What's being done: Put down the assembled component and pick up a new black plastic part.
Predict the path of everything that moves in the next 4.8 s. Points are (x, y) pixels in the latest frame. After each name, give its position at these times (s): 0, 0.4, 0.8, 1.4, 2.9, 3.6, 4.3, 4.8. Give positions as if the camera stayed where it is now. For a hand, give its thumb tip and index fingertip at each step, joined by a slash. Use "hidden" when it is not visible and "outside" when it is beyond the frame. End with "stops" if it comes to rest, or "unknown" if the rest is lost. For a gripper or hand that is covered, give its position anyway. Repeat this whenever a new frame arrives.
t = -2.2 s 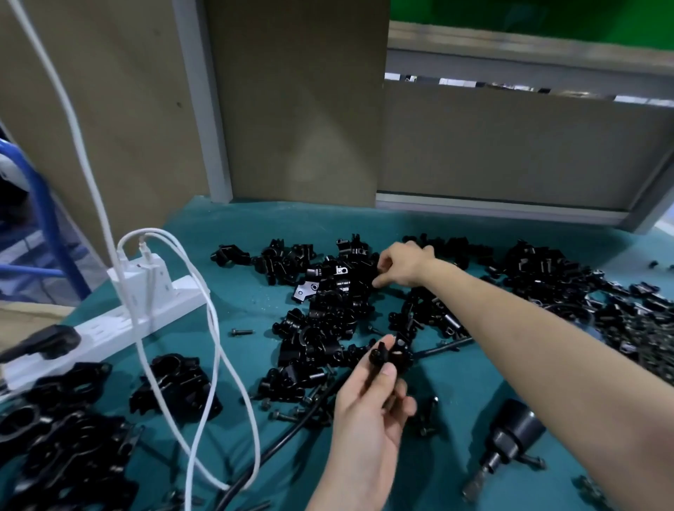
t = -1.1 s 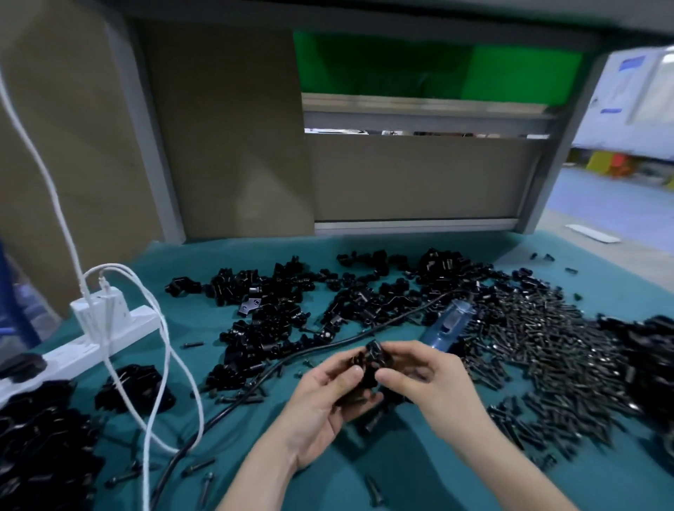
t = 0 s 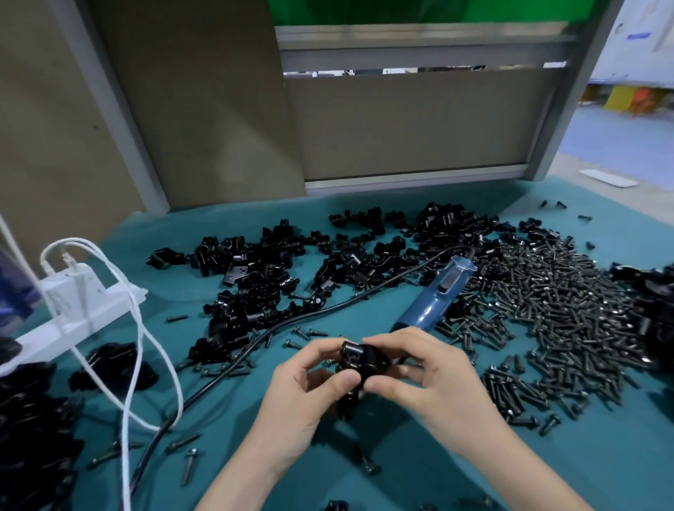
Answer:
black plastic clamp body: (352, 384) (369, 391) (384, 403) (390, 408) (386, 411) (386, 411) (389, 417) (391, 423)
small black plastic clamp cap: (363, 357) (373, 366) (390, 383) (395, 387) (393, 389) (390, 390) (393, 399) (397, 405)
dark metal screw: hidden hidden hidden hidden (449, 315) (400, 371) (411, 385) (409, 376)
left hand: (357, 377)/(358, 353) (382, 390)/(368, 359) (388, 410)/(390, 379) (391, 417)/(390, 376) (398, 418)/(398, 369) (395, 415)/(395, 376) (401, 425)/(402, 384) (412, 424)/(407, 383)
right hand: (360, 387)/(357, 345) (375, 391)/(365, 348) (387, 405)/(374, 365) (398, 409)/(389, 376) (456, 320)/(437, 311) (403, 371)/(389, 366) (404, 381)/(389, 392) (413, 387)/(414, 402)

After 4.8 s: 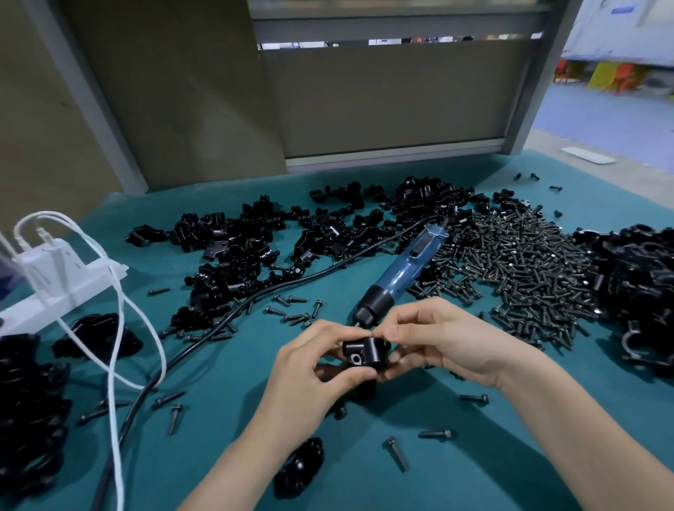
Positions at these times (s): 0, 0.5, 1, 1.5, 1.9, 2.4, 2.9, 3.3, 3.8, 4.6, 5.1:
black plastic clamp body: (360, 369) (345, 345) (331, 337) (326, 323) (325, 330) (329, 347) (325, 351) (327, 361) (329, 363) (335, 355) (330, 355)
small black plastic clamp cap: (365, 352) (353, 326) (367, 296) (362, 301) (346, 326) (333, 328) (330, 320) (333, 324) (331, 327) (338, 320) (344, 317)
dark metal screw: (377, 327) (375, 320) (382, 296) (379, 309) (367, 326) (353, 327) (347, 335) (345, 342) (347, 345) (354, 337) (356, 333)
left hand: (379, 368)/(375, 333) (355, 337)/(351, 302) (336, 327)/(335, 288) (357, 336)/(347, 311) (352, 343)/(351, 308) (342, 330)/(356, 325) (339, 336)/(347, 328) (341, 338)/(353, 331) (344, 338)/(357, 330) (339, 338)/(361, 325) (337, 334)/(357, 326)
right hand: (380, 335)/(380, 349) (373, 310)/(353, 329) (392, 300)/(356, 302) (385, 313)/(343, 308) (368, 319)/(338, 319) (358, 329)/(364, 339) (360, 345)/(354, 334) (357, 344)/(354, 329) (347, 356)/(333, 324) (354, 344)/(351, 329) (364, 335)/(353, 323)

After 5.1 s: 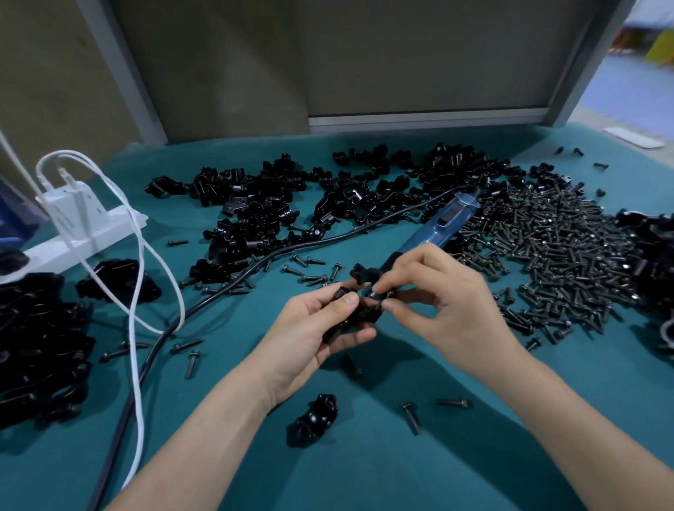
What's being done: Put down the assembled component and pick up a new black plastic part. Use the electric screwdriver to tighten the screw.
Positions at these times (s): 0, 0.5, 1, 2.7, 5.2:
black plastic clamp body: (350, 316) (351, 307) (353, 311) (321, 314) (319, 300)
small black plastic clamp cap: (366, 279) (375, 293) (370, 293) (334, 303) hidden
dark metal screw: (377, 296) (370, 296) (376, 294) (348, 294) (345, 296)
blue electric screwdriver: (431, 236) (431, 236) (431, 236) (417, 248) hidden
left hand: (359, 295)/(380, 289) (354, 287)/(372, 271) (354, 287)/(377, 273) (329, 287)/(338, 287) (336, 292)/(334, 294)
right hand: (386, 299)/(376, 286) (379, 306)/(370, 284) (376, 306)/(377, 280) (394, 228)/(433, 254) unknown

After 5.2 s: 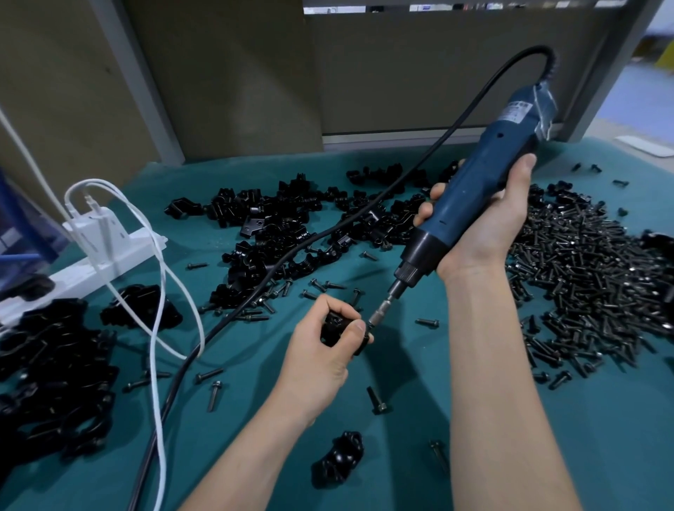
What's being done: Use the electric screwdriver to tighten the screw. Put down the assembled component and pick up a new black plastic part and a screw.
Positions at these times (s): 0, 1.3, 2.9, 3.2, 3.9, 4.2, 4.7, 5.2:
black plastic clamp body: (341, 331) (340, 331) (353, 349) (372, 368) (311, 315) (309, 298) (321, 301) (330, 305)
small black plastic clamp cap: hidden hidden hidden (379, 357) (323, 300) (317, 286) (327, 289) (338, 295)
dark metal screw: (368, 327) (364, 327) hidden hidden (330, 299) (334, 289) (342, 293) (356, 297)
blue electric screwdriver: hidden hidden (469, 181) (474, 203) (484, 247) (438, 273) (414, 289) (422, 283)
left hand: (358, 322)/(357, 325) (355, 318)/(355, 324) (358, 321)/(360, 334) (398, 333)/(411, 359) (314, 281)/(348, 291) (302, 281)/(322, 277) (319, 289)/(333, 278) (329, 294)/(342, 278)

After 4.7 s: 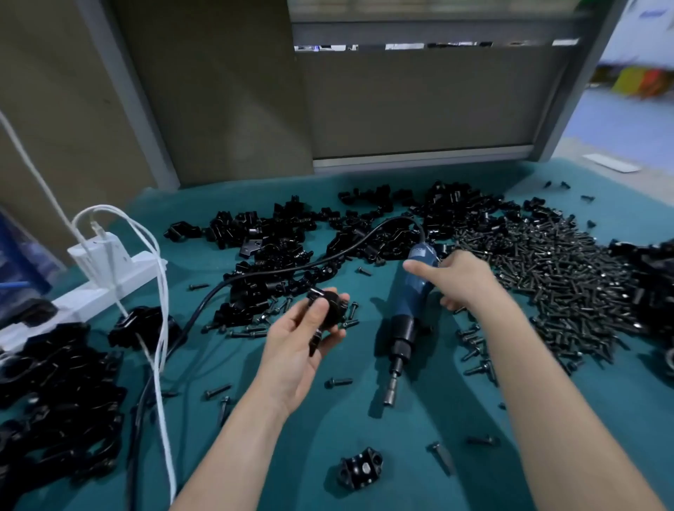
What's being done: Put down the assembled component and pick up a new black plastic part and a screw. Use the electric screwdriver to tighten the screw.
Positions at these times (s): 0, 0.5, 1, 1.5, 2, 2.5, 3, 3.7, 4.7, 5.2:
black plastic clamp body: (323, 314) (332, 318) (335, 318) (344, 324) (342, 320) (331, 320) (331, 322) (329, 318) (335, 334) (333, 333)
small black plastic clamp cap: (329, 302) (339, 308) (341, 308) (349, 313) (344, 311) (336, 311) (334, 313) (333, 310) hidden hidden
dark metal screw: (343, 306) (356, 310) (359, 309) hidden hidden hidden hidden hidden hidden hidden
blue electric screwdriver: (412, 297) (418, 292) (418, 292) (418, 292) (418, 292) (418, 292) (418, 292) (413, 285) (460, 273) (463, 269)
dark metal screw: hidden hidden (505, 296) (449, 272) (348, 300) (345, 308) (346, 313) (351, 309) (350, 324) hidden
left hand: (322, 303)/(334, 293) (332, 307)/(342, 292) (334, 311)/(345, 297) (352, 320)/(357, 302) (356, 316)/(362, 299) (362, 315)/(362, 301) (357, 323)/(358, 305) (351, 315)/(349, 303) (355, 334)/(341, 344) (359, 334)/(345, 335)
right hand: (402, 260)/(433, 282) (501, 272)/(492, 273) (506, 301)/(512, 307) (452, 280)/(440, 255) (350, 298)/(351, 290) (349, 305)/(335, 294) (349, 311)/(335, 300) (400, 263)/(418, 264) (483, 235)/(460, 249) (480, 238)/(463, 244)

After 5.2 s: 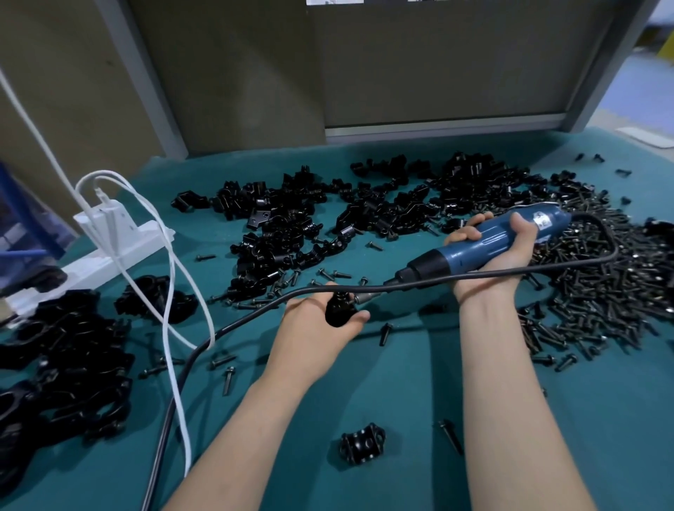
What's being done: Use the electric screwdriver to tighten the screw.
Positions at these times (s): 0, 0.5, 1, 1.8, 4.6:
right hand: (503, 212)/(483, 218) (502, 209)/(482, 216) (499, 209)/(480, 213) (521, 211)/(486, 201) unknown

